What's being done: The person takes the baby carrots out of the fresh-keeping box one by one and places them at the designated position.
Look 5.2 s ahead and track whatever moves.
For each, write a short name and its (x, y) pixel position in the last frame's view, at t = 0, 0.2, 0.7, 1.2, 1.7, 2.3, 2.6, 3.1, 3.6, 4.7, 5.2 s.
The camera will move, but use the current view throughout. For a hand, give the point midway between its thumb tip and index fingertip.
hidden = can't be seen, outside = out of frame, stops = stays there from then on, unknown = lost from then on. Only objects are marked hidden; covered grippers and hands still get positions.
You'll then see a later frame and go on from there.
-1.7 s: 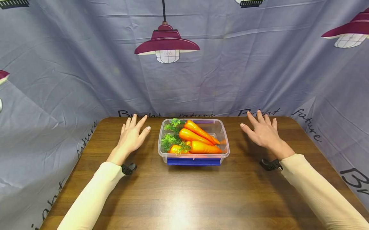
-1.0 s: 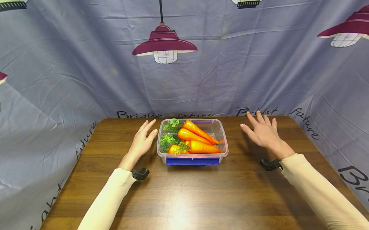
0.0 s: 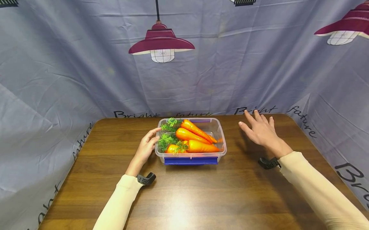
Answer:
orange carrot with green top: (195, 130) (195, 130) (195, 130) (195, 130) (195, 130) (195, 129) (195, 129) (197, 128) (212, 118) (237, 129) (235, 137)
right hand: (247, 116) (246, 116) (243, 115) (228, 111) (202, 113) (192, 124) (192, 126) (194, 123) (212, 109) (239, 121) (239, 129)

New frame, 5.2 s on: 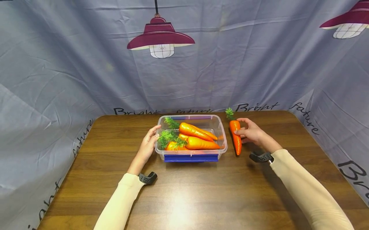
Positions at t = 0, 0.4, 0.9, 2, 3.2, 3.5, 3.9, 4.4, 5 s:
orange carrot with green top: (236, 135) (235, 138) (227, 134) stops
orange carrot with green top: (194, 132) (194, 132) (194, 132) (194, 132) (193, 133) (193, 133) (193, 133) (203, 118) (234, 115)
right hand: (240, 126) (238, 128) (241, 126) (220, 108) (188, 131) (188, 130) (189, 129) (200, 109) (233, 104)

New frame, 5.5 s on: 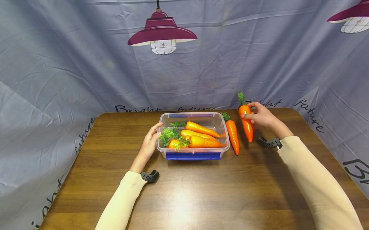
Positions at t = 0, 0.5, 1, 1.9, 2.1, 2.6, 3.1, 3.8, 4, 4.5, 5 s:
orange carrot with green top: (247, 122) (244, 133) (243, 135) (241, 135) (241, 135) (238, 132) stops
right hand: (248, 111) (247, 123) (246, 125) (246, 124) (247, 123) (247, 109) (220, 113) (203, 136) (201, 140) (202, 141) (202, 135)

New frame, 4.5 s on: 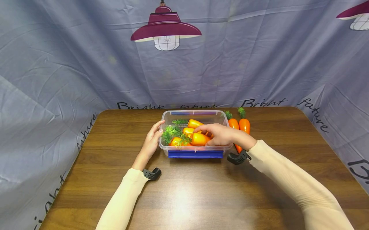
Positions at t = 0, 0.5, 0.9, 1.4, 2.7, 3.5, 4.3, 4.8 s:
orange carrot with green top: (206, 141) (207, 135) (210, 128) (216, 121) (255, 126) (257, 133) (254, 134) (253, 134)
right hand: (204, 139) (204, 133) (208, 123) (218, 109) (258, 115) (260, 123) stops

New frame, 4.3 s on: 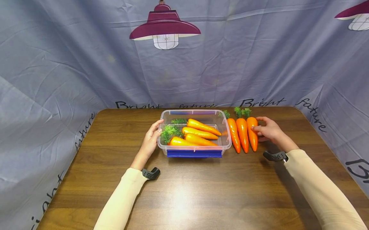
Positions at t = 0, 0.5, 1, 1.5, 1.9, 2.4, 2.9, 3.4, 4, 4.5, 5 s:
orange carrot with green top: (199, 140) (199, 140) (199, 140) (199, 140) (199, 140) (199, 140) (199, 140) (199, 140) (197, 140) (198, 138) (201, 130)
right hand: (258, 124) (258, 124) (261, 122) (264, 117) (250, 107) (221, 109) (203, 122) (198, 135) (198, 138) (198, 134) (201, 124)

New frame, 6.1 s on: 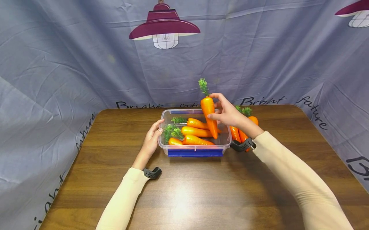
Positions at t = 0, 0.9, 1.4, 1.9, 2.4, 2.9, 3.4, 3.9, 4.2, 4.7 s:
orange carrot with green top: (210, 116) (230, 114) (251, 118) (266, 125) (265, 132) stops
right hand: (212, 106) (236, 103) (256, 107) (272, 115) (269, 122) stops

